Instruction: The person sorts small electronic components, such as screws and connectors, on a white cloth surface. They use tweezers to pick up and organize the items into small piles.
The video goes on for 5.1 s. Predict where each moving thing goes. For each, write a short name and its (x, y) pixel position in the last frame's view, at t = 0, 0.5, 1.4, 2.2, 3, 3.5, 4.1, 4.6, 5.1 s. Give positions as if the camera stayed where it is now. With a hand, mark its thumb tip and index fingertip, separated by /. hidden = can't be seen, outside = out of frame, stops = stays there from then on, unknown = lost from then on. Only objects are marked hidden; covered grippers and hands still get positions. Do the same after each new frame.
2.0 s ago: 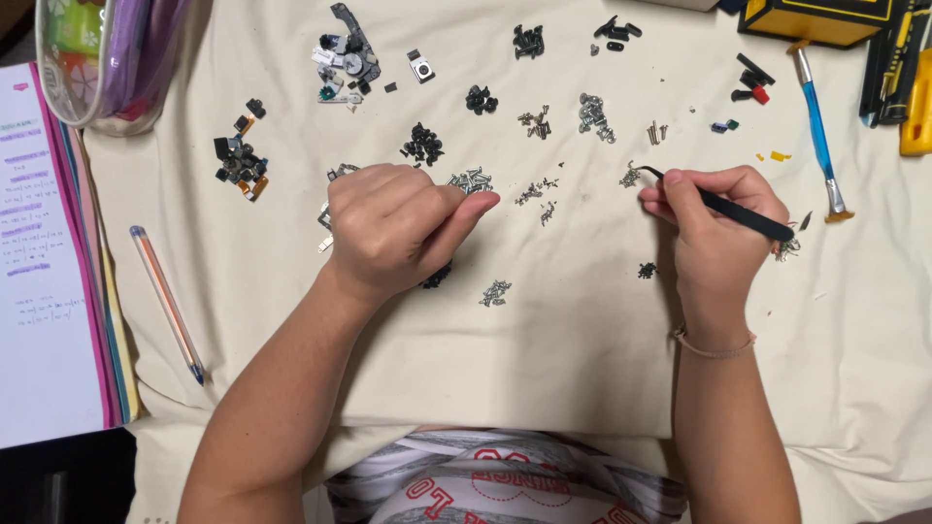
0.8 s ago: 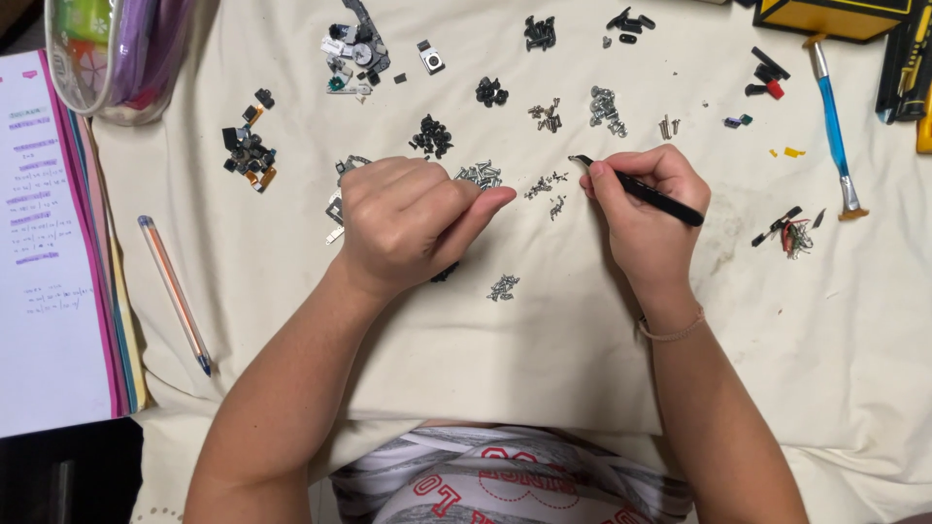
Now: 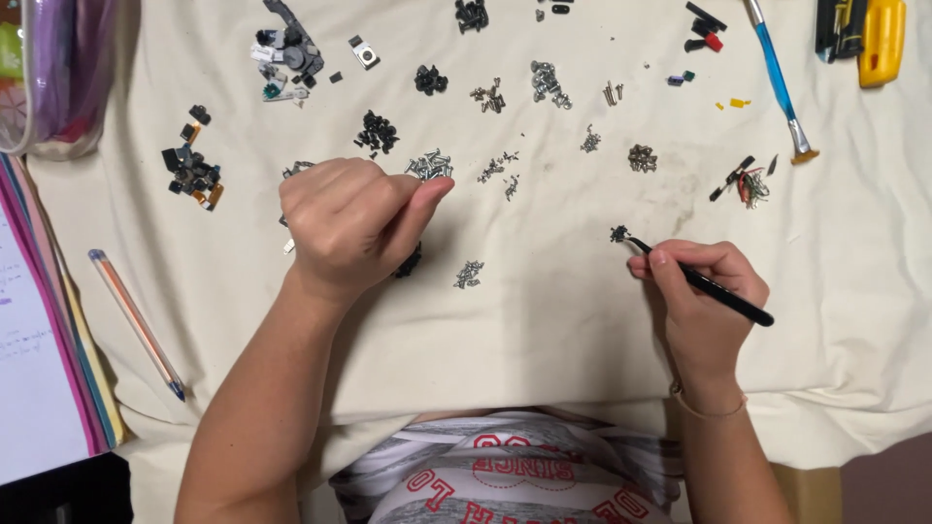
black curved tweezers: (700, 281) (616, 177) (591, 156) (680, 172) (583, 174) (580, 181) (675, 174) (603, 186) (587, 180)
right hand: (659, 247)/(669, 265) (573, 146)/(588, 156) (542, 140)/(559, 145) (634, 152)/(642, 157) (544, 146)/(557, 161) (541, 154)/(552, 165) (636, 140)/(642, 160) (564, 156)/(576, 171) (546, 156)/(557, 168)

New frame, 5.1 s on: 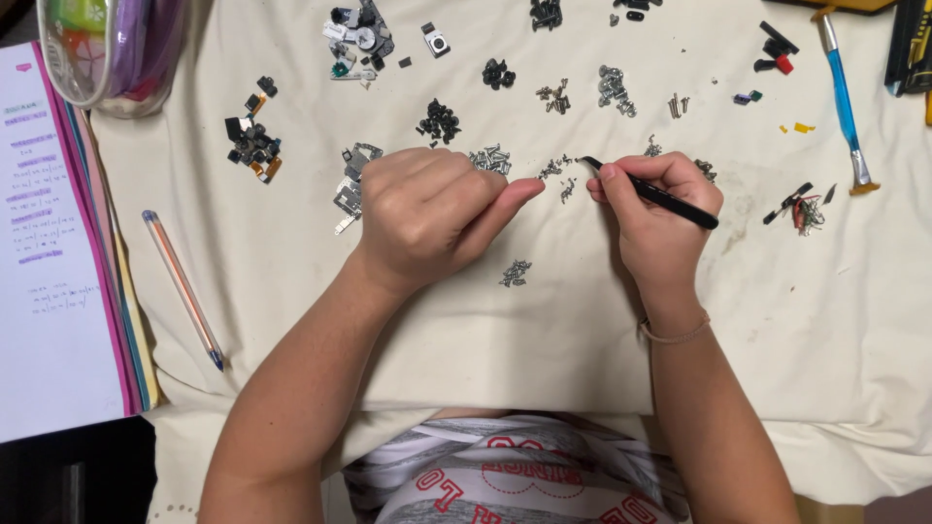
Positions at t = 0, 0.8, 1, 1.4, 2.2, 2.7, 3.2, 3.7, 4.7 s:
black curved tweezers: (651, 192) (758, 301) (738, 287) (655, 224) (643, 229) (656, 228) (646, 227) (657, 227) (669, 212)
left hand: (534, 179)/(482, 205) (539, 183)/(488, 207) (537, 180)/(489, 202) (538, 180)/(476, 210) (537, 181)/(476, 210) (537, 179)/(476, 211) (539, 179)/(478, 211) (537, 179)/(482, 208) (531, 165)/(493, 185)
right hand: (611, 164)/(621, 177) (721, 265)/(726, 278) (701, 248)/(711, 267) (616, 195)/(625, 206) (604, 198)/(615, 214) (619, 195)/(629, 210) (607, 200)/(620, 211) (619, 195)/(628, 211) (631, 181)/(644, 188)

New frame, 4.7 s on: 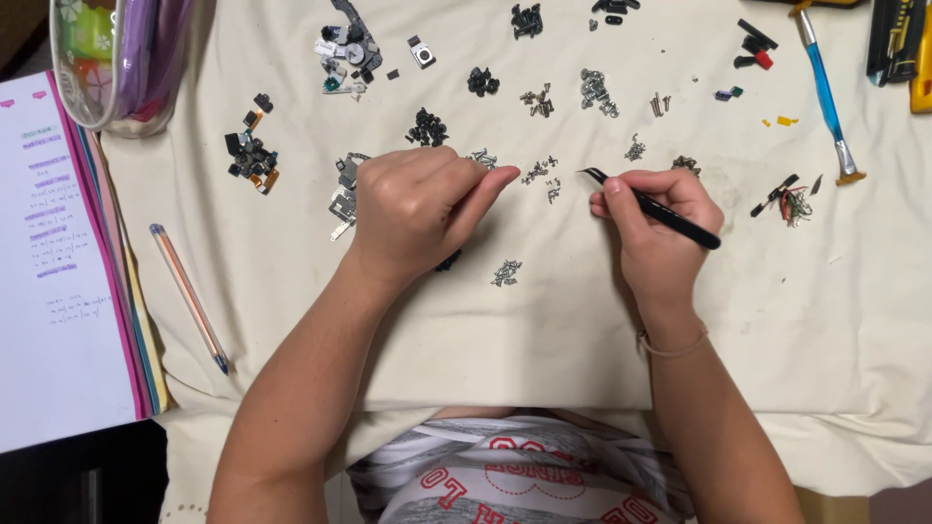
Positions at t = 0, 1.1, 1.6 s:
black curved tweezers: (652, 208) (636, 223) (717, 195)
right hand: (615, 180)/(628, 185) (597, 196)/(611, 204) (684, 155)/(686, 174)

